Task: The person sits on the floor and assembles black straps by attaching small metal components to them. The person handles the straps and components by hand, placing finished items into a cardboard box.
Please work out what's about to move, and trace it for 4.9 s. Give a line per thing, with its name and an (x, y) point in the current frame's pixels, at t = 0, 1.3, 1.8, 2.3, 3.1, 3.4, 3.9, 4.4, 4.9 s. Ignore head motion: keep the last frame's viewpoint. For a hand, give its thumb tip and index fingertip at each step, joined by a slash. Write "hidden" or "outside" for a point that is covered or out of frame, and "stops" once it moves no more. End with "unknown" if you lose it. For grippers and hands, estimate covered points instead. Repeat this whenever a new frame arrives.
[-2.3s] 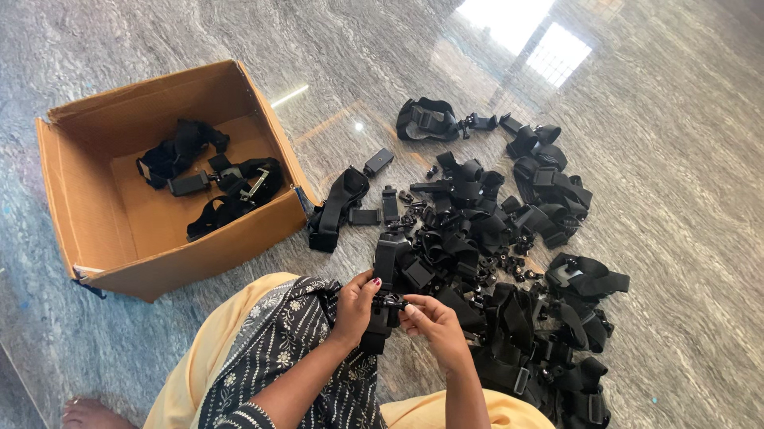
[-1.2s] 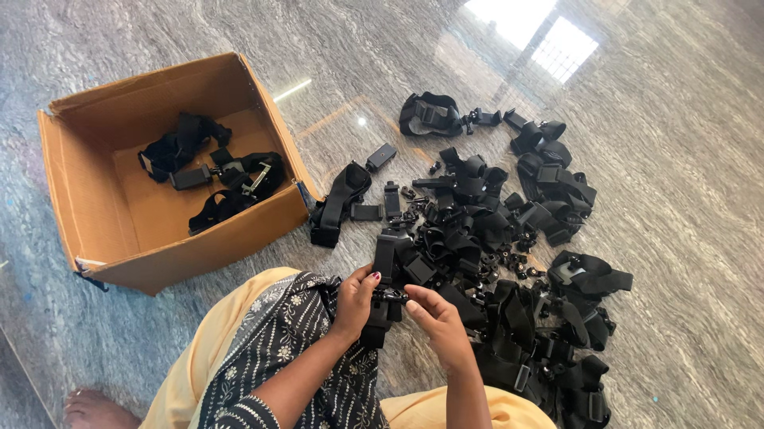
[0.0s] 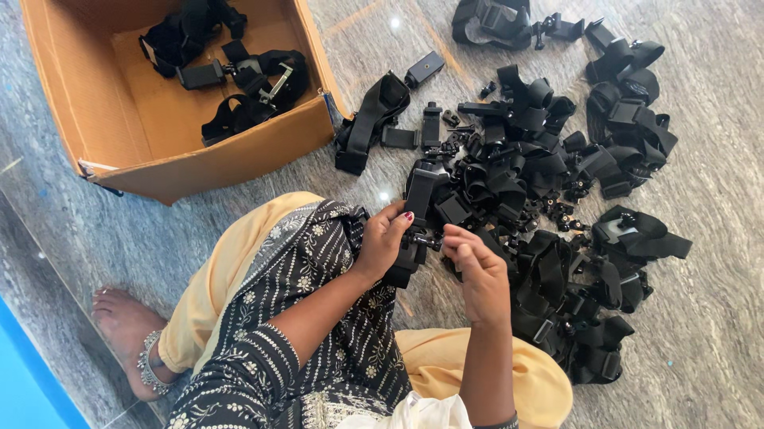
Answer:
right hand: (460, 244)/(446, 240) (461, 243)/(441, 241) (463, 243)/(444, 240) (464, 245)/(445, 240) (443, 255)/(442, 238) stops

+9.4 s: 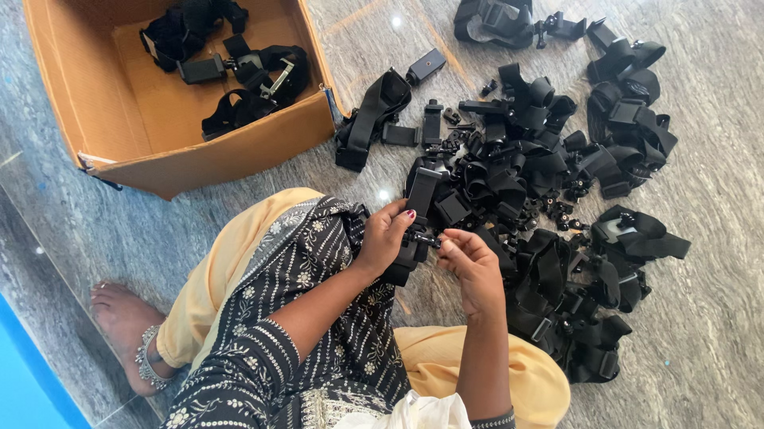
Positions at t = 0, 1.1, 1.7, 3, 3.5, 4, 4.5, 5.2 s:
right hand: (446, 245)/(445, 235) (437, 251)/(440, 236) (449, 243)/(446, 235) (447, 242)/(443, 234) (451, 238)/(441, 236) (441, 245)/(437, 236) (440, 247)/(440, 236) (429, 246)/(442, 225)

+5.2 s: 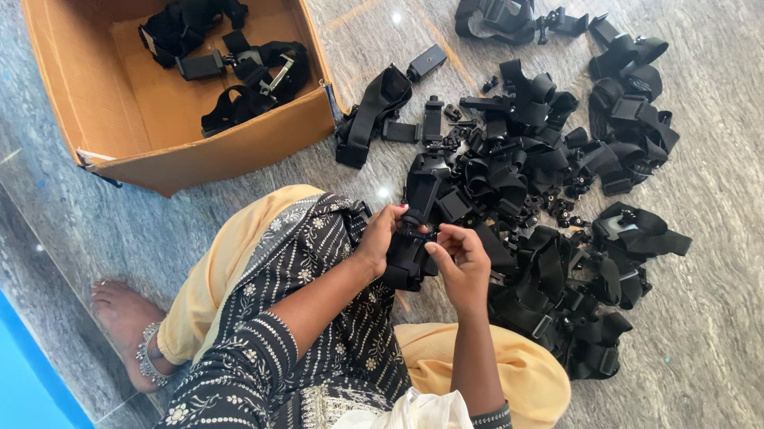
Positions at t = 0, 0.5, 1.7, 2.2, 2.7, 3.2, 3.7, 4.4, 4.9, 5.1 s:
black head strap with phone clamp and thumbscrew: (412, 234) (411, 240) (409, 229) (410, 225) (415, 234) (412, 243) (408, 251) (408, 253) (410, 253) (415, 254)
left hand: (401, 206)/(414, 215) (406, 211)/(419, 219) (399, 202)/(412, 211) (404, 206)/(417, 211) (414, 218)/(421, 203) (406, 224)/(422, 209) (404, 233)/(420, 217) (405, 237)/(421, 216) (408, 238)/(423, 225) (411, 243)/(428, 225)
right hand: (428, 245)/(441, 224) (420, 254)/(425, 235) (429, 242)/(439, 223) (437, 252)/(444, 230) (441, 262)/(446, 247) (436, 272)/(437, 257) (435, 283)/(442, 265) (428, 290)/(439, 269) (430, 289)/(439, 270) (443, 281)/(440, 270)

